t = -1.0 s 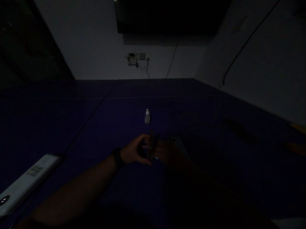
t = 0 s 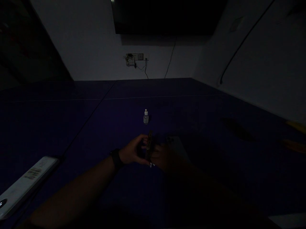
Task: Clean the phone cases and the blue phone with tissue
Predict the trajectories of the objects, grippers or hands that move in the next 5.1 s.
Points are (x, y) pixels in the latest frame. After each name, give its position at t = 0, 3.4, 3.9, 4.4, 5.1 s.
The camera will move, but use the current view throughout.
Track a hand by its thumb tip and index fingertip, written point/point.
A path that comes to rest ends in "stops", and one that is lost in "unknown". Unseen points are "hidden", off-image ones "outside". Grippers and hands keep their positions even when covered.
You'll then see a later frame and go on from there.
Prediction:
white tissue: (152, 164) (156, 155) (154, 159) (153, 162) (153, 163)
right hand: (151, 159)/(149, 161) (155, 152)/(149, 154) unknown

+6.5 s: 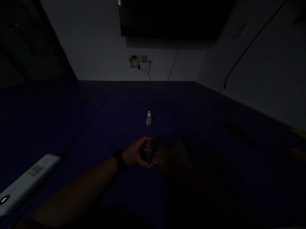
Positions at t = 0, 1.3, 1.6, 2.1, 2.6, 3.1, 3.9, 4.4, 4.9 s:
clear phone case: (153, 151) (152, 151) (151, 151) (147, 147) (148, 149) (148, 152) (149, 153) stops
white tissue: (154, 163) (153, 168) (154, 159) (155, 160) (154, 171) (155, 172) (156, 161) (155, 157) (155, 169)
left hand: (150, 173)/(155, 143) (151, 172)/(155, 143) (150, 172)/(155, 143) (149, 151)/(145, 127) (150, 149)/(150, 130) (150, 151)/(153, 134) (148, 181)/(153, 134) stops
right hand: (152, 160)/(147, 162) (153, 165)/(148, 167) (154, 157)/(150, 159) (160, 158)/(151, 157) (152, 171)/(149, 167) (153, 176)/(146, 169) (154, 159)/(150, 160) (155, 155)/(151, 156) (154, 166)/(149, 167)

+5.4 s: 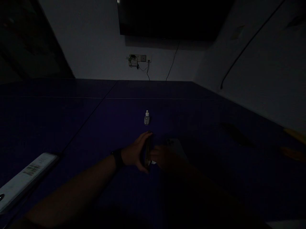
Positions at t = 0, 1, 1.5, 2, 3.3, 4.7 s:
white tissue: (153, 162) (152, 168) (153, 157) (153, 171) (152, 155) (153, 157)
right hand: (151, 160)/(148, 162) (150, 166)/(147, 168) (152, 154)/(149, 156) (150, 168)/(146, 169) (151, 153)/(148, 155) (152, 155)/(147, 158)

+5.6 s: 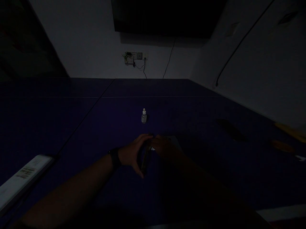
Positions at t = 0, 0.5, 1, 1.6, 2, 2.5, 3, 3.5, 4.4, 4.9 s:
white tissue: (153, 149) (152, 152) (151, 156) (151, 153) (151, 154) (152, 150) (153, 150) (151, 157) (152, 150) (153, 150)
right hand: (152, 146)/(147, 148) (151, 148)/(147, 151) (150, 153)/(145, 156) (152, 151)/(145, 152) (152, 151)/(146, 153) (153, 148)/(146, 149) (153, 147)/(146, 147) (151, 154)/(146, 156) (152, 148)/(148, 150) (153, 149)/(148, 150)

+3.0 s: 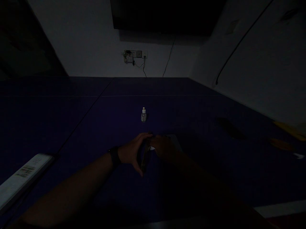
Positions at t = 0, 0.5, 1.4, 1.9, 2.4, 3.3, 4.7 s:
white tissue: (152, 148) (151, 155) (152, 149) (152, 149) (152, 156) (151, 161) (150, 160)
right hand: (153, 145)/(146, 146) (151, 153)/(146, 155) (151, 147)/(147, 148) (152, 148)/(147, 149) (151, 152)/(147, 155) (149, 158)/(144, 161) (148, 156)/(145, 160)

